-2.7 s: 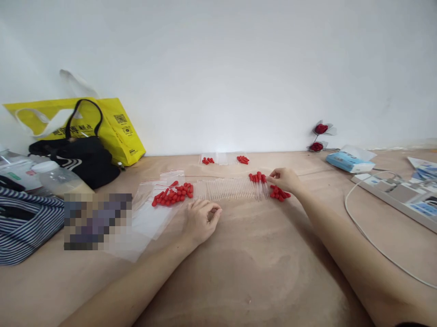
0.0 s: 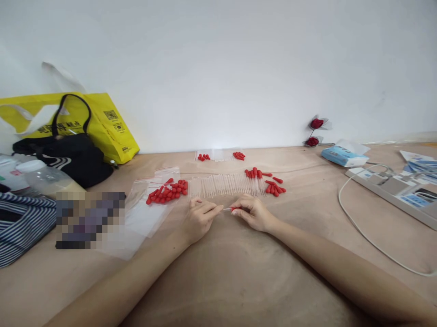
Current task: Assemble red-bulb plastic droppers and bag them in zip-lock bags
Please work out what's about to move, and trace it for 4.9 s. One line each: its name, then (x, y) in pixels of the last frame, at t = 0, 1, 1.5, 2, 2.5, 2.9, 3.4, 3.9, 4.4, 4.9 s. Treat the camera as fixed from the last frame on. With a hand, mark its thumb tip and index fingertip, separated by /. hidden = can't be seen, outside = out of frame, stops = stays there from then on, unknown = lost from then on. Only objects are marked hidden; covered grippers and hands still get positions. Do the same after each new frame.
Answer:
red rubber bulb: (234, 209) (233, 213) (235, 208) (236, 206) (237, 206) (236, 207) (237, 202) (265, 168) (258, 170) hidden
clear dropper tube: (225, 209) (225, 214) (224, 210) (225, 208) (225, 209) (224, 211) (226, 208) (263, 184) (259, 182) hidden
left hand: (215, 211)/(224, 210) (216, 213)/(225, 213) (218, 211)/(225, 209) (219, 211)/(224, 211) (218, 212)/(223, 211) (221, 214)/(225, 212) (222, 212)/(227, 209) (210, 201)/(210, 200) (208, 194)/(208, 195) (224, 183)/(221, 183)
right hand: (232, 211)/(230, 212) (229, 217)/(229, 217) (232, 215)/(229, 208) (233, 209)/(235, 211) (233, 209)/(235, 211) (231, 211)/(234, 211) (231, 210)/(231, 205) (259, 172)/(267, 164) (256, 174)/(258, 173) (266, 174)/(267, 176)

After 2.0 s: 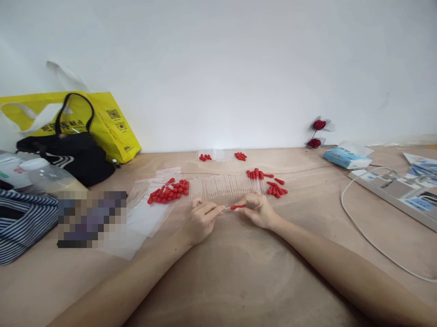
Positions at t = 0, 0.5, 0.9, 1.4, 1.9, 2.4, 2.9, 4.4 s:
red rubber bulb: (238, 207) (238, 207) (237, 208) (239, 203) (267, 169) (259, 170) hidden hidden
clear dropper tube: (226, 209) (226, 210) (225, 212) (227, 209) (265, 185) (261, 183) hidden hidden
left hand: (220, 212)/(225, 211) (220, 212)/(225, 212) (222, 214)/(226, 213) (223, 213)/(228, 210) (211, 201)/(212, 200) (209, 195)/(209, 195) (225, 183)/(222, 183) (203, 209)/(202, 212)
right hand: (234, 209)/(237, 211) (235, 210)/(237, 212) (232, 211)/(235, 212) (233, 211)/(232, 205) (260, 172)/(269, 165) (258, 174)/(259, 174) (267, 175)/(268, 177) (237, 214)/(236, 214)

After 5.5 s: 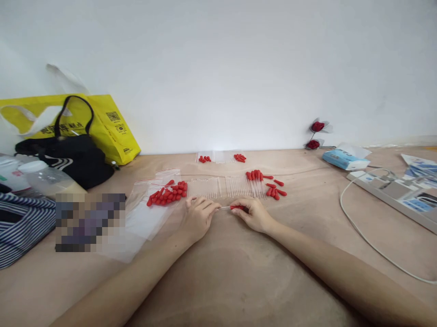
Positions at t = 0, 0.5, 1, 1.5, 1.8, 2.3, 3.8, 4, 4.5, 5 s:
red rubber bulb: (236, 207) (236, 211) (235, 213) (236, 209) (236, 211) (237, 215) (256, 172) (258, 173) hidden hidden
clear dropper tube: (223, 208) (225, 211) (224, 213) (226, 211) (226, 212) (226, 215) (257, 188) hidden hidden hidden
left hand: (215, 208)/(220, 210) (213, 210)/(223, 212) (218, 213)/(223, 215) (221, 213)/(225, 213) (222, 213)/(224, 213) (222, 215)/(225, 218) (219, 209)/(222, 214) stops
right hand: (233, 210)/(229, 210) (230, 212)/(231, 214) (230, 215)/(232, 216) (232, 216)/(230, 211) (233, 215)/(232, 213) (231, 218)/(231, 217) (250, 173)/(254, 172) (251, 174)/(256, 173) (250, 180)/(251, 182) (249, 186)/(250, 187)

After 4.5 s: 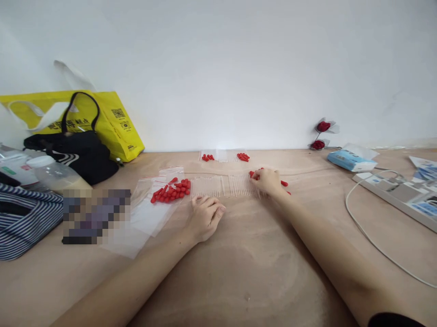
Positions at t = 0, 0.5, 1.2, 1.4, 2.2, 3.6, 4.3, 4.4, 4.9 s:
red rubber bulb: hidden hidden hidden hidden hidden (241, 195) (238, 203) (238, 205) (236, 212)
clear dropper tube: hidden hidden (213, 189) (209, 193) (219, 196) (222, 201) (227, 203) (228, 204) (229, 211)
left hand: (223, 208)/(224, 214) (223, 208)/(224, 215) (215, 193)/(220, 199) (210, 192)/(212, 193) (215, 201)/(217, 201) (216, 202)/(220, 203) (216, 204)/(226, 203) (217, 207)/(227, 205) (220, 209)/(229, 210)
right hand: (254, 179)/(254, 181) (253, 185)/(253, 186) (217, 202)/(213, 209) (240, 194)/(240, 197) (260, 182)/(259, 180) (246, 198)/(241, 192) (236, 207)/(234, 206) (236, 208)/(233, 206) (235, 216)/(232, 213)

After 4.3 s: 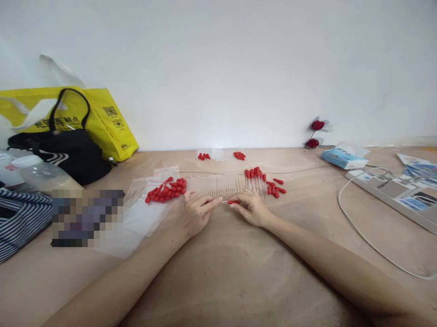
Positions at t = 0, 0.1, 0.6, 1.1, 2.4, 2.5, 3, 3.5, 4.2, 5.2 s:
red rubber bulb: (234, 202) (234, 203) (231, 210) (230, 212) (234, 210) (234, 209) (234, 192) (247, 167) (242, 175) (241, 174)
clear dropper tube: (223, 202) (224, 203) (224, 209) (224, 212) (225, 210) (225, 209) (223, 202) (246, 185) stops
left hand: (212, 204)/(221, 201) (213, 206)/(223, 204) (215, 208)/(224, 209) (219, 211)/(225, 212) (221, 210)/(224, 214) (221, 209)/(224, 214) (222, 211)/(225, 209) (222, 211)/(224, 210) (219, 210)/(221, 210) (208, 191)/(214, 193)
right hand: (231, 206)/(229, 205) (231, 207)/(229, 204) (231, 215)/(228, 211) (229, 215)/(227, 214) (228, 213)/(228, 214) (228, 212)/(228, 213) (230, 197)/(231, 189) (247, 170)/(248, 166) (244, 178)/(245, 181) (210, 199)/(210, 202)

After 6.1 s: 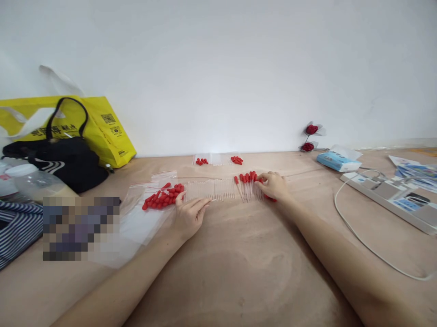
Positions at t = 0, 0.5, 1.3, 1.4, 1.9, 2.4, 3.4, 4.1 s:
red rubber bulb: (275, 182) (274, 179) (227, 208) (226, 208) (226, 212) (226, 217) (225, 218) (229, 211)
clear dropper tube: (211, 200) (214, 204) (217, 206) (217, 206) (220, 211) (221, 216) (222, 218) (223, 212)
left hand: (207, 205)/(213, 202) (210, 206)/(214, 206) (213, 208)/(218, 206) (212, 208)/(218, 206) (209, 212)/(220, 212) (213, 216)/(220, 216) (218, 215)/(225, 217) (218, 212)/(222, 214)
right hand: (258, 182)/(258, 180) (274, 180)/(276, 184) (226, 212)/(223, 210) (225, 212)/(223, 211) (227, 213)/(225, 213) (228, 219)/(226, 218) (226, 220)/(224, 219) (230, 215)/(227, 213)

